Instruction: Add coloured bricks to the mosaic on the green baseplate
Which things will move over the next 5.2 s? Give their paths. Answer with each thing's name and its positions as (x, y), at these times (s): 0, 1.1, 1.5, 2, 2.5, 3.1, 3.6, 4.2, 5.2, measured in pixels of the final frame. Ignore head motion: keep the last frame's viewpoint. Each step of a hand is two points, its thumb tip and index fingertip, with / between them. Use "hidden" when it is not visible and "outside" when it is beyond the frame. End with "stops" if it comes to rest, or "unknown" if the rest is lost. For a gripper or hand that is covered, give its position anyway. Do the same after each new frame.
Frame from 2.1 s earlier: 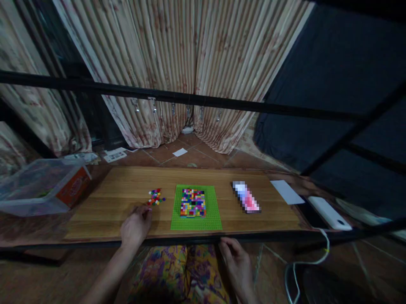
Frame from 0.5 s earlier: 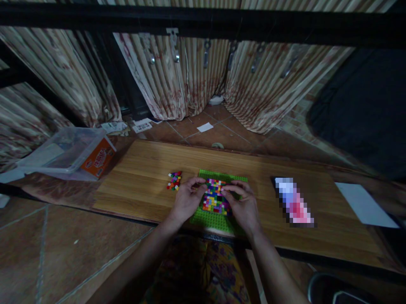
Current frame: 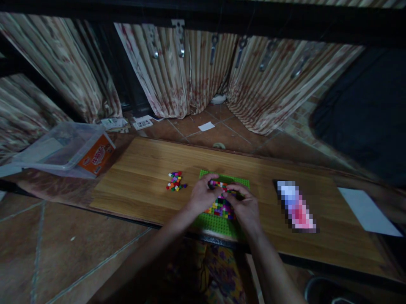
left hand: (220, 189)/(219, 177) (222, 188)/(222, 183) (221, 189)/(222, 183) (221, 189)/(222, 183) (220, 188)/(222, 183) (221, 189)/(223, 183) (216, 189)/(214, 178) (173, 193)/(173, 189) (213, 214)/(209, 217)
right hand: (225, 192)/(226, 188) (304, 208)/(296, 204) (322, 218)/(318, 203) (232, 189)/(228, 179) (228, 193)/(225, 183) (229, 193)/(225, 184) (229, 194)/(226, 185) (228, 194)/(226, 185) (222, 223)/(217, 212)

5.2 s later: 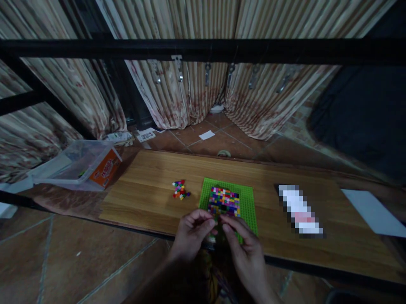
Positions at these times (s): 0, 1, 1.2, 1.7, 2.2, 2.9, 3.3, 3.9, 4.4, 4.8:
small dark brick: (216, 221) (230, 199) (231, 198) (231, 198) (230, 200) hidden hidden hidden hidden hidden
left hand: (216, 220)/(213, 223) (211, 201)/(211, 195) (213, 201)/(212, 195) (213, 207)/(212, 196) (212, 207)/(212, 196) (230, 193)/(227, 191) (229, 193)/(228, 192) (219, 188)/(220, 183) (218, 189)/(224, 189) (218, 189)/(224, 191)
right hand: (226, 229)/(220, 218) (232, 200)/(230, 199) (231, 199)/(232, 196) (230, 199)/(232, 195) (231, 199)/(233, 195) (243, 202)/(238, 198) (243, 203)/(238, 199) (235, 189)/(233, 185) (223, 187)/(221, 194) (223, 188)/(221, 195)

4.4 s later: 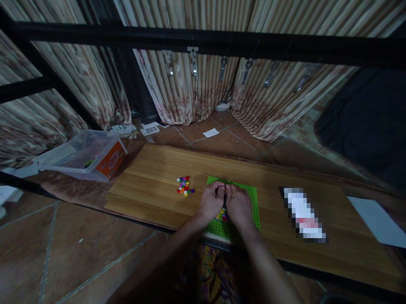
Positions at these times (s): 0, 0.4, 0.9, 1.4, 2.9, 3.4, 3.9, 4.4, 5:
left hand: (223, 187)/(228, 188) (223, 187)/(229, 190) (219, 185)/(226, 186) (219, 187)/(226, 186) (217, 187)/(222, 185) (221, 214)/(216, 193) (197, 213)/(194, 196) (184, 201)/(185, 197) (186, 198)/(188, 197)
right hand: (228, 186)/(225, 192) (228, 187)/(225, 193) (226, 187)/(223, 188) (223, 188)/(223, 188) (255, 199)/(251, 192) (236, 212)/(238, 199) (260, 222)/(256, 212) (222, 251)/(214, 242) (215, 255)/(207, 246)

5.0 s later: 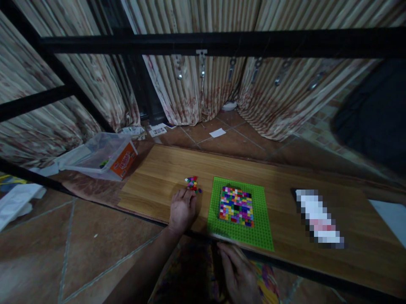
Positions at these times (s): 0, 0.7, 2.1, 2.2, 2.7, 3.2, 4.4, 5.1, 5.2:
small purple brick: hidden hidden (240, 203) (240, 203) (239, 201) (239, 201) (237, 217) (242, 220) (241, 218)
left hand: (194, 198)/(196, 197) (216, 234)/(216, 233) (214, 206)/(215, 204) (213, 207)/(216, 206) (213, 211)/(218, 209) (214, 213)/(219, 210) (232, 217)/(236, 212) (246, 221)/(243, 216) (244, 215)/(241, 215)
right hand: (224, 255)/(216, 246) (221, 254)/(215, 243) (243, 202)/(241, 202) (243, 202)/(242, 202) (240, 200)/(244, 201) (240, 200)/(244, 202) (242, 224)/(237, 214) (242, 226)/(237, 223) (245, 221)/(242, 218)

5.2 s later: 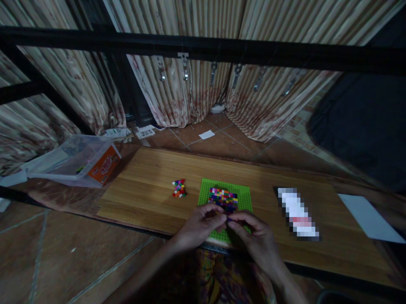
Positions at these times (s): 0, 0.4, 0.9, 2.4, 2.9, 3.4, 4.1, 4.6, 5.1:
small purple brick: (227, 220) (235, 195) (230, 193) (224, 202) hidden hidden hidden hidden hidden
left hand: (229, 217)/(227, 217) (209, 204)/(208, 204) (206, 206)/(206, 205) (206, 205)/(207, 205) (213, 210)/(209, 206) stops
right hand: (231, 223)/(228, 220) (237, 196)/(236, 194) (231, 194)/(230, 192) (225, 202)/(228, 204) (227, 204)/(226, 205) (237, 198)/(235, 198) (234, 198)/(231, 195) (233, 197)/(232, 196) (233, 191)/(231, 193)

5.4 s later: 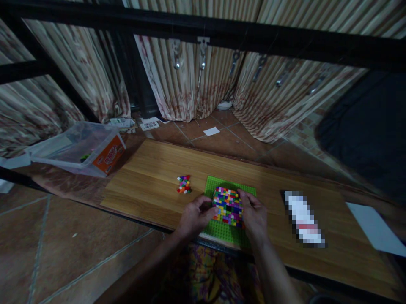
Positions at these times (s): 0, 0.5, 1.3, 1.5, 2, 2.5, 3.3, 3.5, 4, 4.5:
small orange brick: hidden hidden hidden hidden hidden hidden (221, 210) (220, 215) (226, 217) (236, 199)
left hand: (218, 210)/(215, 206) (219, 209)/(215, 206) (218, 210)/(214, 205) (217, 209)/(214, 205) (217, 209)/(214, 205) (186, 196)/(190, 191) (217, 218)/(220, 212) (221, 222)/(224, 209) (225, 221)/(228, 206) (213, 208)/(212, 197)
right hand: (241, 192)/(237, 192) (239, 193)/(237, 191) (237, 191)/(235, 191) (236, 190)/(235, 190) (236, 191)/(235, 191) (240, 193)/(236, 191) (227, 219)/(219, 212) (226, 223)/(218, 217) (233, 225)/(224, 218) (241, 199)/(235, 198)

